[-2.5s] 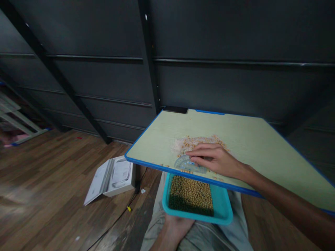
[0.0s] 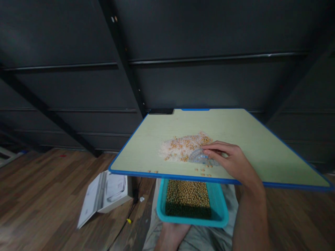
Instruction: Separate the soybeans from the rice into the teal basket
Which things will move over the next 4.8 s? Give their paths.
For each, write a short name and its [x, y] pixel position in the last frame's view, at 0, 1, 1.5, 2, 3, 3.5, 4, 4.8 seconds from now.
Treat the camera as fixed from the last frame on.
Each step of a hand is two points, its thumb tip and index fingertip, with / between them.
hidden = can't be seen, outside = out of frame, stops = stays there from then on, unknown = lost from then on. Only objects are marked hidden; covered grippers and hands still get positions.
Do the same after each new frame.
teal plastic basket: hidden hidden hidden [168, 201] [183, 203] stops
clear plastic protractor: [202, 157] [198, 169] [199, 162] [169, 159] [181, 151] [178, 157] [175, 162] [180, 150]
right hand: [207, 152]/[202, 150] [202, 163]/[197, 160] [203, 158]/[199, 156] [175, 156]/[168, 153] [186, 148]/[180, 146] [183, 152]/[178, 150] [180, 156]/[174, 155] [187, 148]/[181, 146]

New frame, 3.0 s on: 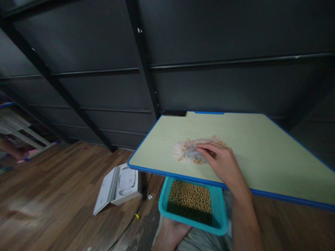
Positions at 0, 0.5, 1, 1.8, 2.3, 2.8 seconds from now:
clear plastic protractor: [195, 152] [192, 158] [189, 162] [194, 152] [194, 156] [191, 160]
right hand: [200, 150]/[195, 147] [198, 154]/[193, 152] [194, 158]/[189, 156] [201, 150]/[196, 147] [199, 152]/[193, 149] [197, 155]/[191, 154]

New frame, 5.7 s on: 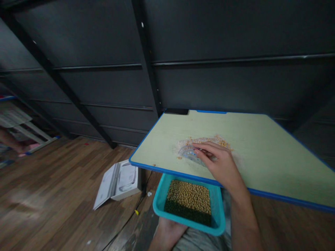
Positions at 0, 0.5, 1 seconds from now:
teal plastic basket: [189, 204] [168, 197] [166, 197]
clear plastic protractor: [189, 153] [179, 155] [167, 159]
left hand: [175, 199]/[181, 192] [154, 197]/[160, 188] [154, 191]/[160, 188]
right hand: [198, 152]/[192, 147] [187, 154]/[180, 150] [174, 156]/[167, 153]

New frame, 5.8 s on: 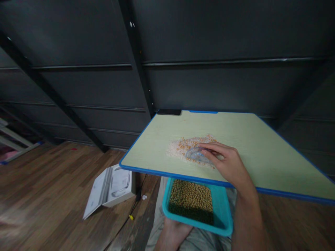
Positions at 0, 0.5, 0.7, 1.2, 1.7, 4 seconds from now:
clear plastic protractor: [198, 155] [195, 160] [194, 161] [191, 165] [191, 169] [203, 166]
right hand: [205, 151]/[198, 147] [201, 156]/[195, 151] [200, 157]/[195, 152] [198, 161]/[192, 157] [198, 165]/[192, 159] [209, 161]/[203, 157]

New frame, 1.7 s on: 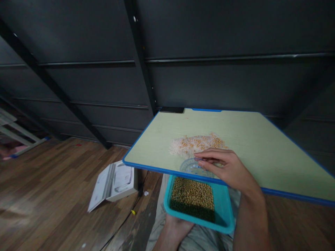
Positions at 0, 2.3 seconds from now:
clear plastic protractor: [194, 167] [206, 164]
right hand: [201, 163]/[195, 157] [213, 159]/[206, 155]

